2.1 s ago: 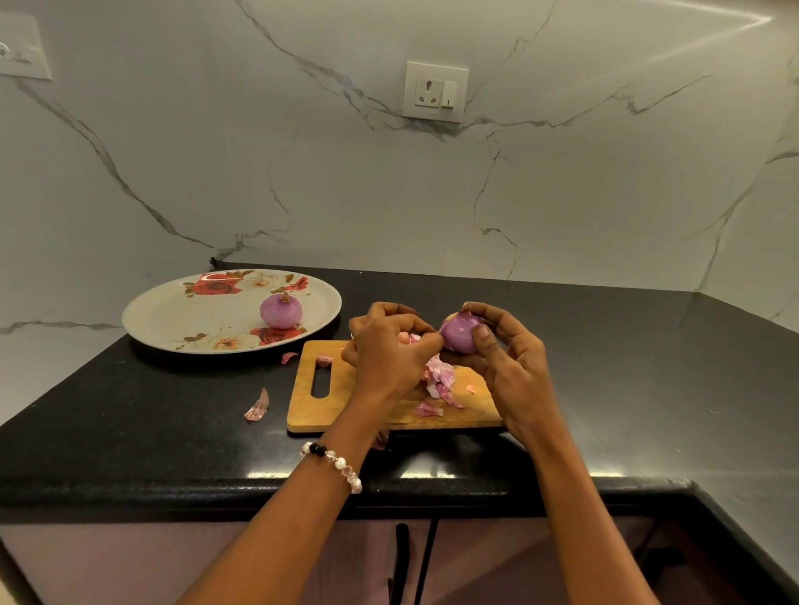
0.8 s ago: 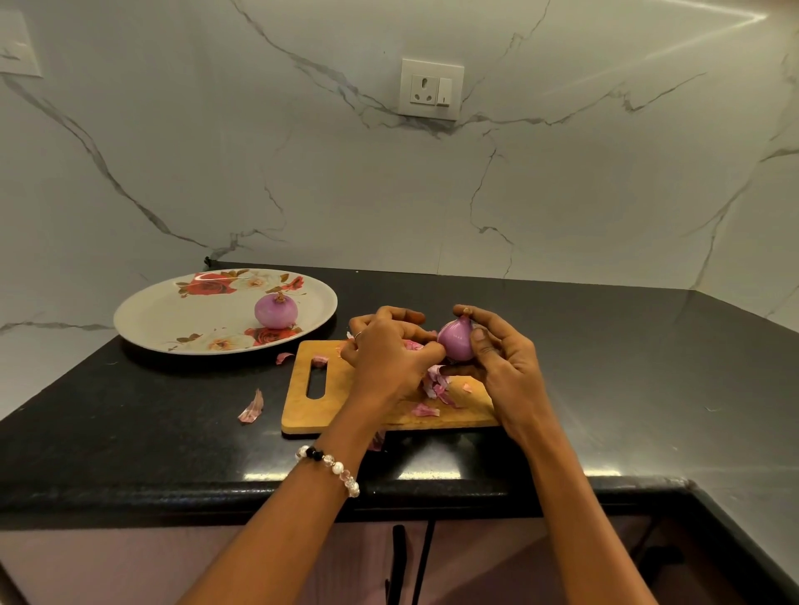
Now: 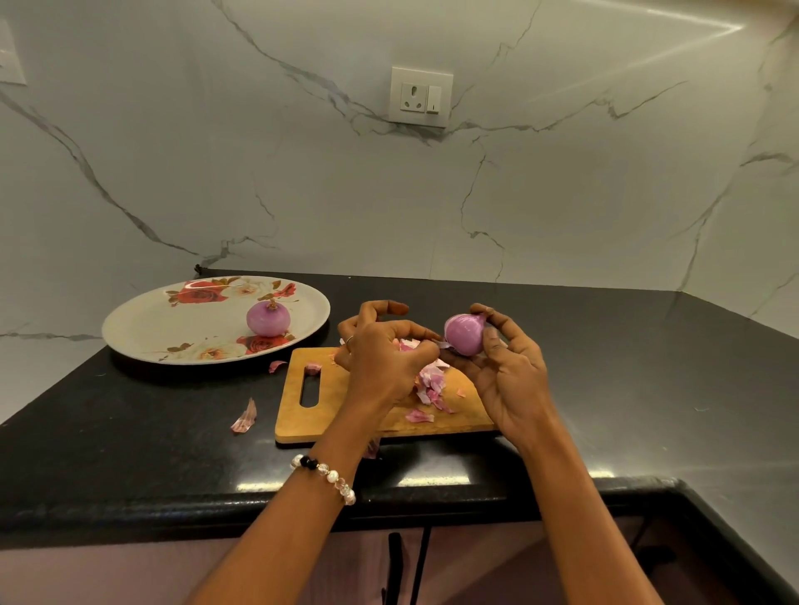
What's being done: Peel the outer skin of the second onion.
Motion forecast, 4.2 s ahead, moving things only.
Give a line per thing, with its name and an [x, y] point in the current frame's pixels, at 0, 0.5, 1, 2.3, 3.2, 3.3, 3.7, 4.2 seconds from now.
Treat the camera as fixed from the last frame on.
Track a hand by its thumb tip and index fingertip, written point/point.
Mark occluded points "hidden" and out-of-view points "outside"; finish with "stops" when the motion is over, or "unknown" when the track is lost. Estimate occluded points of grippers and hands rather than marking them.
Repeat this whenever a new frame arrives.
small red onion: [464, 334] [466, 335] [461, 347] [457, 353] [425, 330] [429, 329] [429, 333] [419, 334]
left hand: [437, 340]/[435, 340] [423, 329]/[412, 339] [438, 332]/[433, 317] [441, 339]/[433, 329] [396, 311]/[392, 312] [406, 310]/[400, 300] [409, 316]/[408, 308] [388, 311]/[388, 318]
right hand: [482, 329]/[470, 314] [481, 332]/[469, 314] [466, 345]/[452, 324] [464, 344]/[445, 331] [432, 328]/[420, 303] [434, 327]/[429, 298] [433, 335]/[432, 300] [420, 345]/[422, 306]

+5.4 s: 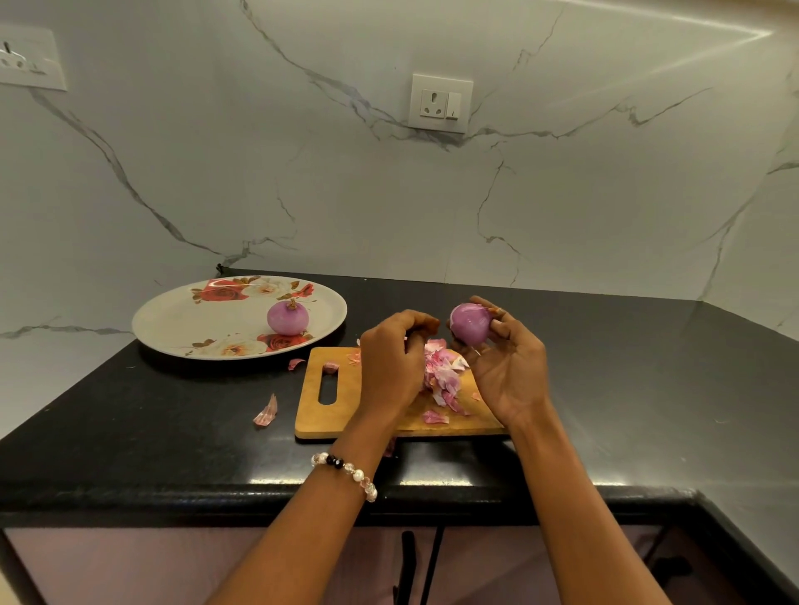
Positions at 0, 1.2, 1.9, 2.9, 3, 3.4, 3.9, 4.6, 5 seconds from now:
small red onion: [469, 323] [448, 334] [468, 326] [458, 336] [458, 336] [455, 339] [461, 334] [455, 333] [468, 328]
left hand: [421, 323]/[432, 316] [421, 322]/[423, 322] [430, 318]/[433, 316] [446, 330]/[440, 313] [445, 331]/[439, 314] [440, 330]/[436, 318] [447, 325]/[440, 310] [413, 308]/[414, 313] [416, 316]/[429, 319]
right hand: [489, 321]/[472, 303] [455, 327]/[452, 312] [479, 323]/[476, 310] [458, 334]/[462, 299] [457, 333]/[461, 299] [456, 334]/[460, 301] [466, 328]/[467, 303] [460, 330]/[463, 297] [481, 324]/[473, 299]

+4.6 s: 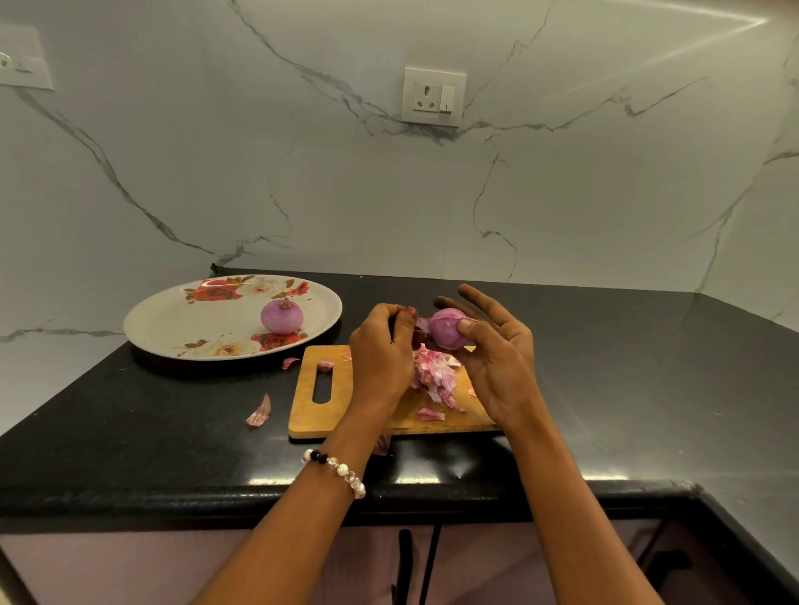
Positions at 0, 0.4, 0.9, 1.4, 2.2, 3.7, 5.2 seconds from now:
small red onion: [449, 329] [463, 323] [473, 323] [468, 331] [468, 332] [444, 336] [473, 331]
left hand: [407, 305]/[408, 309] [410, 312]/[423, 315] [407, 313]/[422, 315] [434, 329]/[441, 313] [418, 321]/[425, 309] [430, 330]/[424, 321] [408, 320]/[406, 303]
right hand: [455, 326]/[458, 292] [476, 320]/[468, 294] [490, 318]/[474, 293] [482, 323]/[470, 292] [482, 327]/[467, 292] [446, 331]/[448, 298] [488, 324]/[481, 302]

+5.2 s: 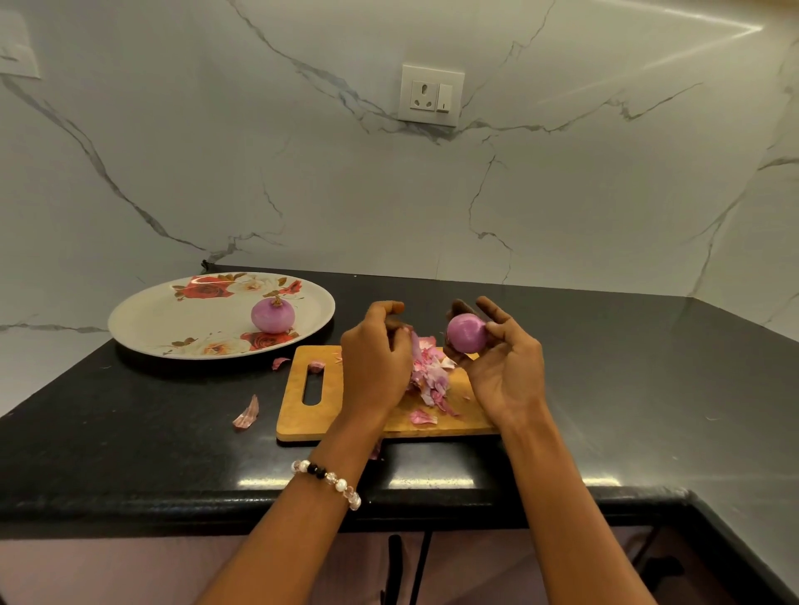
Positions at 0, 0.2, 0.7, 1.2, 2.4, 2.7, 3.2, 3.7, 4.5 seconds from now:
small red onion: [467, 333] [461, 337] [444, 346] [449, 336] [447, 337] [444, 339] [445, 334] [437, 340] [427, 342]
left hand: [401, 321]/[399, 303] [416, 325]/[414, 313] [431, 320]/[428, 302] [441, 333]/[432, 311] [438, 326]/[429, 308] [431, 330]/[426, 311] [433, 326]/[434, 306] [427, 330]/[421, 312] [408, 319]/[406, 321]
right hand: [482, 326]/[475, 303] [474, 330]/[469, 296] [451, 345]/[447, 298] [441, 345]/[448, 305] [440, 346]/[445, 305] [437, 347]/[441, 307] [442, 341]/[450, 302] [434, 344]/[443, 305] [416, 358]/[427, 310]

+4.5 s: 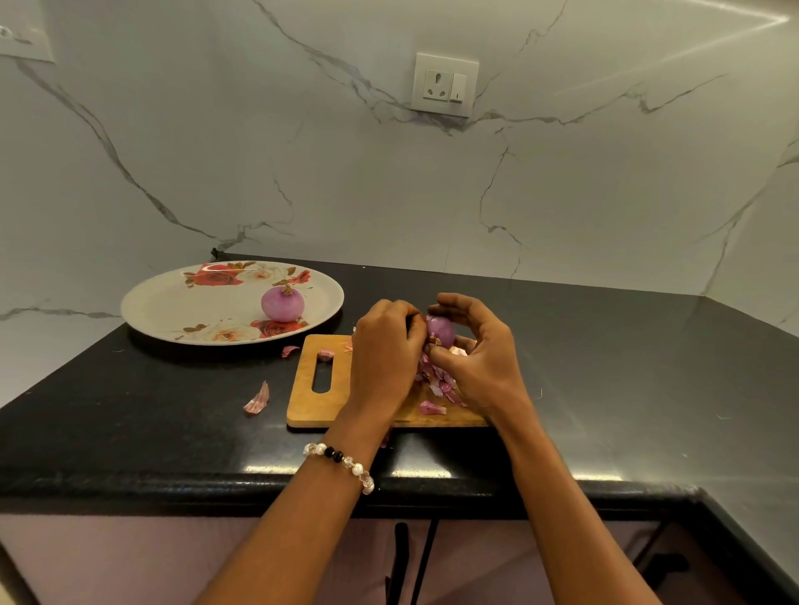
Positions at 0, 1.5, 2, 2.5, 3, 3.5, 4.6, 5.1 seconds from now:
small red onion: [437, 333] [451, 315] [463, 315] [464, 332] [460, 339] [458, 329] [459, 328] [481, 316]
left hand: [419, 310]/[416, 312] [368, 285]/[373, 288] [422, 309]/[428, 294] [444, 314]/[440, 307] [441, 321]/[441, 314] [423, 316]/[427, 294] [435, 321]/[432, 307] [451, 320]/[444, 301]
right hand: [426, 350]/[438, 301] [440, 325]/[476, 283] [469, 315]/[502, 273] [476, 327]/[512, 263] [471, 331]/[508, 262] [477, 332]/[511, 270] [452, 321]/[480, 288] [488, 301]/[479, 311]

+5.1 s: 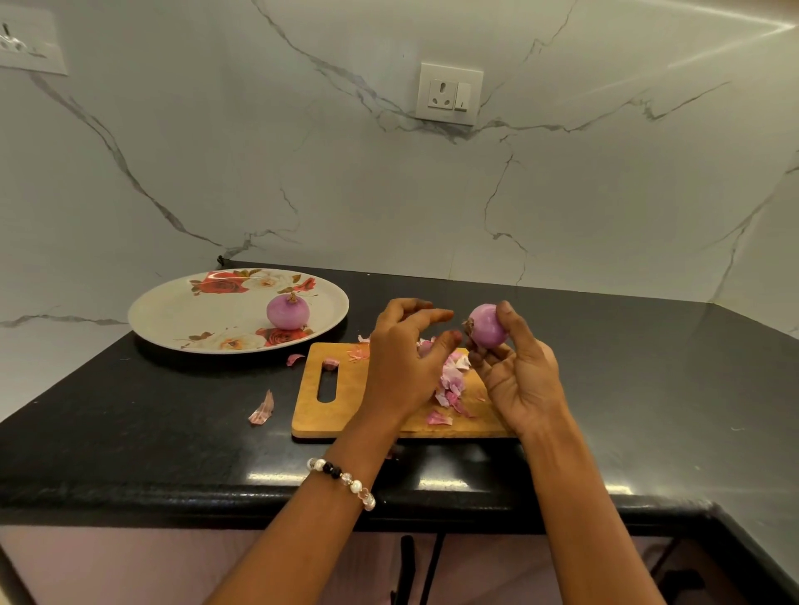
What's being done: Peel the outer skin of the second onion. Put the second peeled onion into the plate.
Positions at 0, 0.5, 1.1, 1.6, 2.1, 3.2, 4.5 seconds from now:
small red onion: [487, 324] [461, 338] [457, 335] [469, 329] [467, 332] [468, 332] [323, 299]
left hand: [457, 329]/[450, 309] [432, 330]/[434, 324] [422, 341]/[426, 342] [424, 320]/[438, 325] [442, 330]/[440, 317] [426, 317]/[411, 321] [229, 284]/[232, 287]
right hand: [495, 309]/[485, 319] [460, 324]/[476, 308] [452, 330]/[475, 298] [485, 308]/[465, 320] [483, 309]/[468, 316] [449, 334]/[516, 283] [302, 298]/[325, 267]

